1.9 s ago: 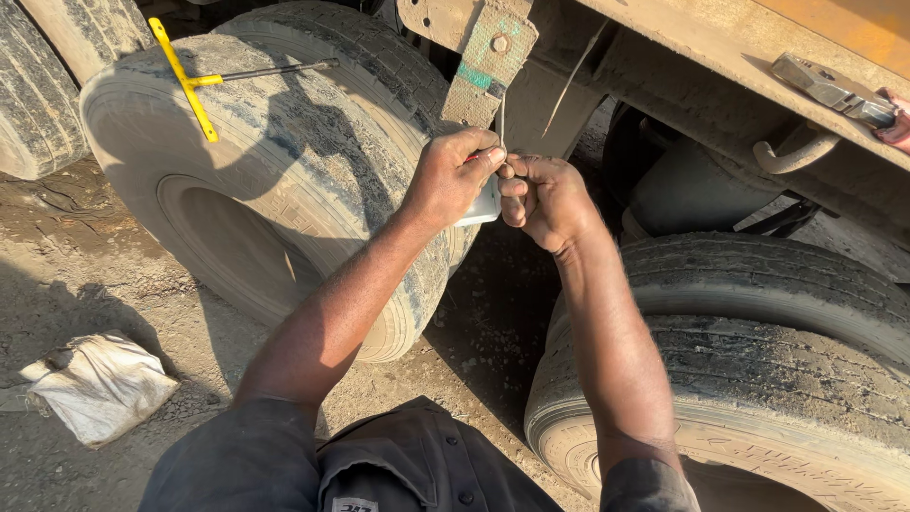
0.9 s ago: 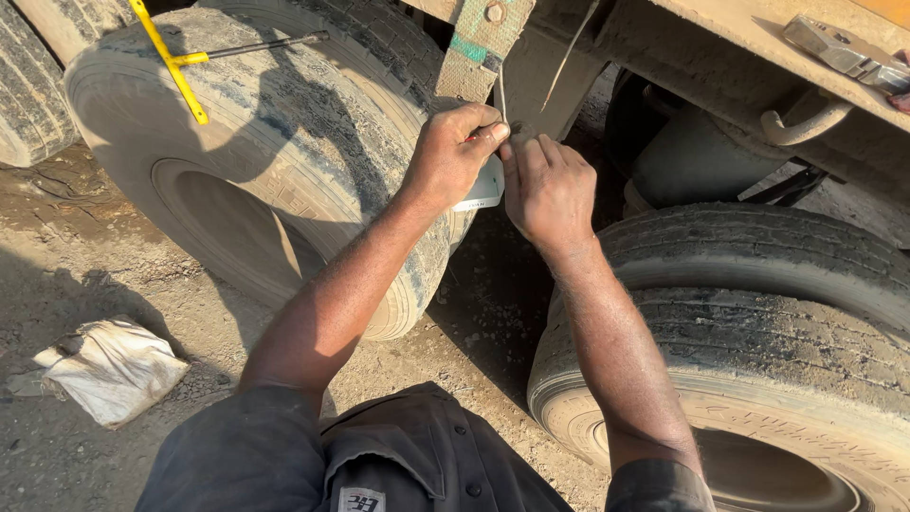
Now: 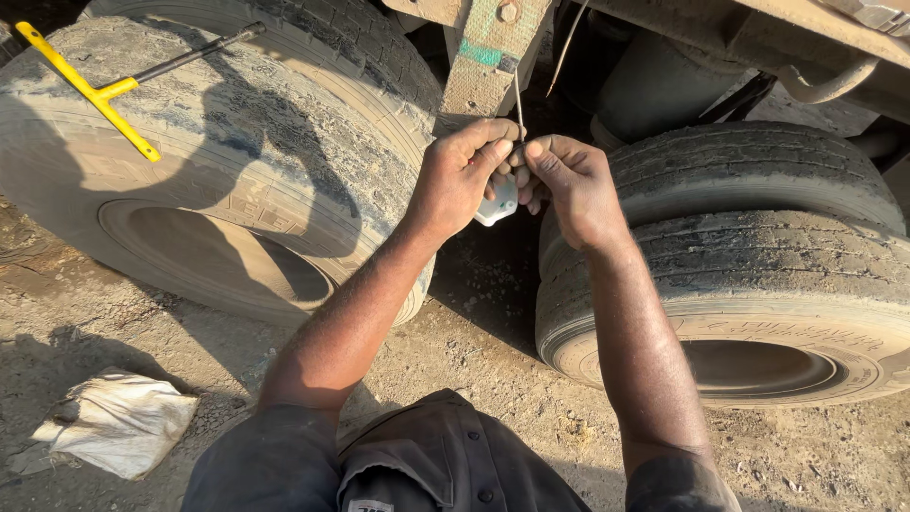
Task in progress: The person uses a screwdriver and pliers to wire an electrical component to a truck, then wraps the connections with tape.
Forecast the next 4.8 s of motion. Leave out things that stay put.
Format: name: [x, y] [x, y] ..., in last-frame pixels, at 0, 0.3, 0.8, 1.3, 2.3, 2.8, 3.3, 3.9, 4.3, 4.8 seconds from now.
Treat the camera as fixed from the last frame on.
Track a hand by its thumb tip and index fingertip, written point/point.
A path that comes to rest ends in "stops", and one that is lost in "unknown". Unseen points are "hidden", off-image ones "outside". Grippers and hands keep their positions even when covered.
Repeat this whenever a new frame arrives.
white and green marker light: [496, 202] [502, 214] [530, 219] [567, 209] [585, 187] [577, 186] [585, 180] [589, 184] [596, 190] [582, 197]
long grey wire with red end: [566, 48] [566, 48] [566, 48] [566, 48] [597, 40] [599, 59] [600, 58] [615, 57] [612, 62] [606, 63]
short grey wire: [518, 100] [514, 102] [536, 114] [538, 100] [555, 106] [544, 94] [546, 93] [556, 96] [560, 102] [548, 105]
left hand: [509, 144]/[517, 131] [497, 156]/[505, 127] [508, 170]/[510, 160] [541, 156]/[526, 153] [572, 115]/[565, 109] [576, 115]/[567, 113] [577, 108]/[573, 100] [582, 114]/[584, 112] [587, 119]/[594, 120] [578, 121]/[581, 120]
right hand: [535, 144]/[522, 163] [532, 138]/[513, 140] [539, 151]/[524, 154] [531, 139]/[516, 134] [562, 103]/[552, 96] [582, 121]/[576, 108] [592, 102]/[582, 114] [599, 129]/[606, 119] [600, 111]/[590, 136] [586, 131]/[589, 137]

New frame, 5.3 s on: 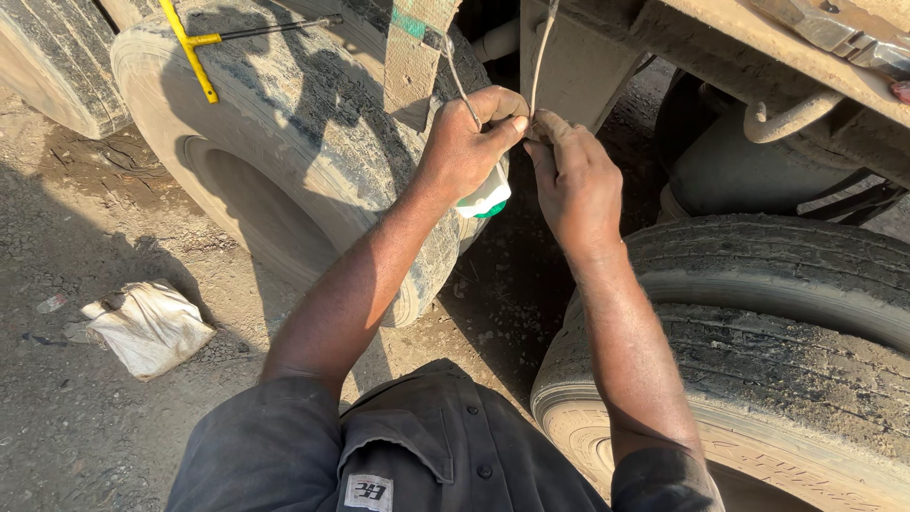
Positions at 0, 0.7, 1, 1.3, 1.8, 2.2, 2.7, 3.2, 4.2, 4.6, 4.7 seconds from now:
white and green marker light: [486, 193] [480, 195] [481, 193] [479, 196] [467, 186] [465, 182] [446, 154] stops
long grey wire with red end: [540, 60] [541, 58] [543, 59] [544, 64] [539, 42] [546, 45] [506, 49] stops
short grey wire: [459, 85] [447, 83] [447, 79] [448, 84] [434, 81] [436, 82] [428, 80] stops
left hand: [521, 121]/[527, 113] [523, 120]/[531, 114] [522, 123]/[529, 113] [522, 128]/[529, 126] [478, 138]/[472, 124] [456, 118]/[453, 121] [392, 274]/[410, 262] [314, 382]/[358, 382] [237, 405]/[275, 391] [270, 403]/[260, 395] [276, 400]/[263, 389]
right hand: [529, 143]/[543, 119] [525, 126]/[522, 129] [526, 138]/[528, 136] [538, 135]/[524, 151] [532, 133]/[524, 140] [523, 133]/[514, 132] [526, 172]/[550, 138] [445, 475]/[436, 465] [386, 475]/[384, 452] [417, 413]/[418, 396] [400, 396]/[404, 377]

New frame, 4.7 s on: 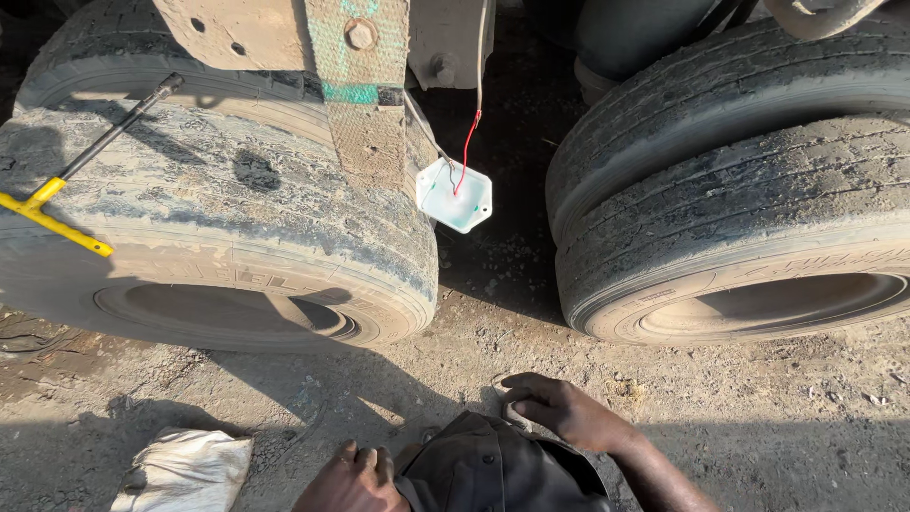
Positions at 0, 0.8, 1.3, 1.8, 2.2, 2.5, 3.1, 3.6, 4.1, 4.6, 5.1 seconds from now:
white and green marker light: [454, 195] [454, 195] [454, 195] [454, 195] [454, 195] [454, 195] [454, 195] [454, 195] [463, 167] [478, 179] [477, 196]
roll of black electrical tape: hidden [436, 363] [474, 350] [490, 346] [482, 369] [472, 360] [474, 366] outside hidden hidden hidden
long grey wire with red end: [481, 57] [481, 57] [481, 57] [481, 57] [481, 57] [481, 57] [481, 57] [481, 57] [492, 44] [515, 55] [516, 49]
left hand: [391, 480]/[372, 480] [431, 399]/[416, 357] [470, 378]/[454, 359] [436, 428]/[439, 412] [467, 394]/[464, 343] [485, 385]/[463, 330] [465, 387]/[464, 336] outside outside outside outside
right hand: [517, 411]/[501, 390] [481, 372]/[469, 341] [486, 369]/[477, 348] [496, 371]/[502, 355] [487, 395]/[496, 380] [502, 387]/[486, 367] [496, 389]/[487, 373] [547, 211]/[545, 187] [501, 84]/[483, 70] [500, 94]/[481, 104] [487, 109]/[467, 115]

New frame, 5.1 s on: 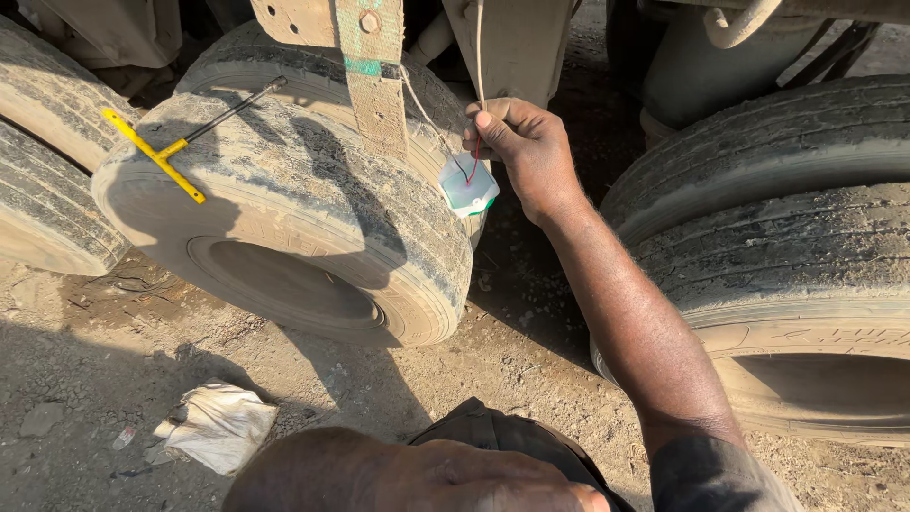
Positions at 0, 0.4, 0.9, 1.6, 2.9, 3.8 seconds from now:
white and green marker light: [469, 186] [473, 181] [486, 184] [490, 185] [504, 176] [503, 191]
roll of black electrical tape: hidden hidden hidden hidden [500, 109] [546, 84]
long grey wire with red end: [479, 54] [483, 46] [500, 40] [506, 52] [509, 47] [497, 31]
left hand: outside/[562, 493] outside/[595, 491] outside/[616, 489] outside/[622, 488] [502, 144]/[497, 107] [547, 104]/[510, 69]
right hand: [480, 111]/[469, 117] [492, 110]/[480, 112] [507, 106]/[493, 106] [509, 109]/[495, 105] [531, 84]/[520, 97] [512, 119]/[515, 121]

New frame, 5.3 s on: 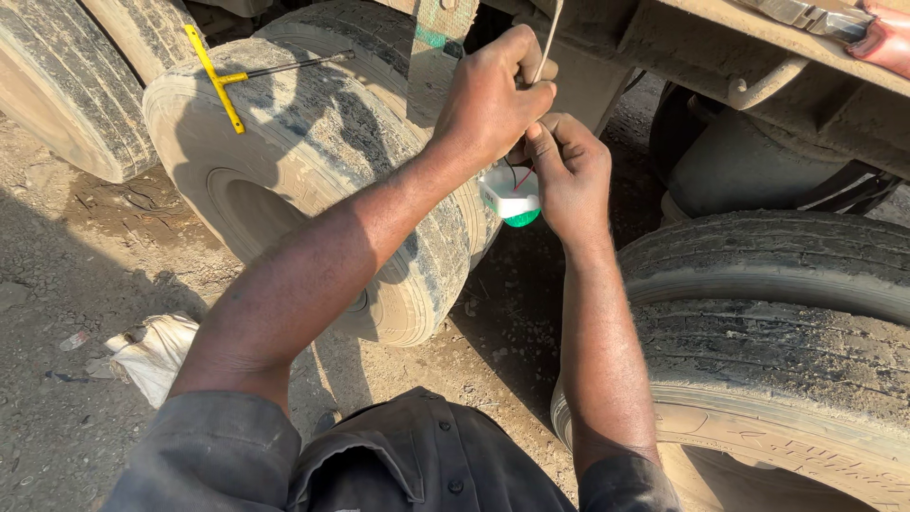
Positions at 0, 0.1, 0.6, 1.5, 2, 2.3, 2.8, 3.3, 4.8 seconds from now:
white and green marker light: [513, 195] [511, 189] [508, 182] [519, 196] [523, 186] [525, 170] [518, 199] [512, 169] [484, 163]
roll of black electrical tape: [518, 148] [514, 145] [522, 146] [582, 127] [543, 145] [543, 148] [542, 153] [514, 246] hidden
long grey wire with red end: [550, 37] [543, 41] [533, 41] [551, 48] [548, 45] [555, 37] [576, 53] [565, 50] [550, 52]
short grey wire: [467, 77] [467, 77] [467, 77] [467, 77] [467, 77] [467, 77] [467, 77] [467, 77] [474, 96]
left hand: [559, 83]/[533, 79] [549, 89]/[530, 82] [542, 94]/[519, 106] [554, 99]/[538, 106] [559, 99]/[536, 109] [550, 100]/[545, 85] [543, 131]/[530, 132] [521, 222]/[564, 212] [503, 501]/[544, 486]
right hand: [527, 128]/[523, 140] [532, 123]/[525, 133] [534, 136]/[561, 119] [566, 128]/[560, 117] [553, 142]/[566, 120] [564, 124]/[571, 98] [559, 116]/[553, 124] [551, 113]/[561, 120] [469, 59]/[452, 65]

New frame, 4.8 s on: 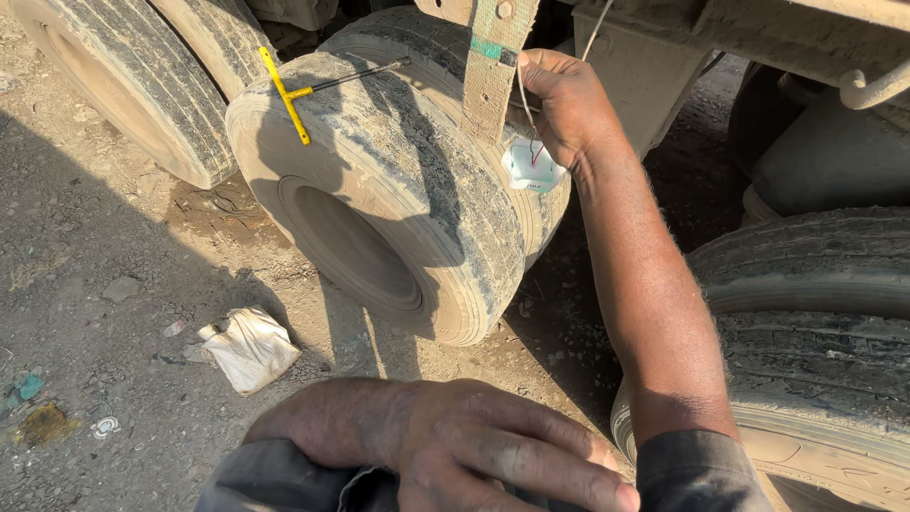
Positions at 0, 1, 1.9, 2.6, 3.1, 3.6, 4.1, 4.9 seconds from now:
white and green marker light: [533, 165] [526, 201] [534, 195] [571, 209] [574, 204] [579, 184] [566, 214] [575, 191]
roll of black electrical tape: hidden hidden hidden [436, 305] [538, 148] [532, 151] [576, 117] [571, 108]
short grey wire: [523, 97] [497, 89] [479, 76] [491, 81] [509, 92] [513, 88] [516, 91] [499, 77]
left hand: outside [484, 141]/[479, 172] [433, 258]/[414, 263] [414, 303]/[419, 285] [541, 172]/[538, 157] [531, 175]/[536, 170] [563, 135]/[562, 138] [556, 125]/[569, 98]
right hand: [521, 58]/[503, 66] [555, 125]/[541, 141] [554, 130]/[541, 144] [565, 134]/[558, 131] [566, 122]/[566, 133] [560, 150]/[568, 145] [555, 160]/[557, 162] [565, 146]/[576, 142]

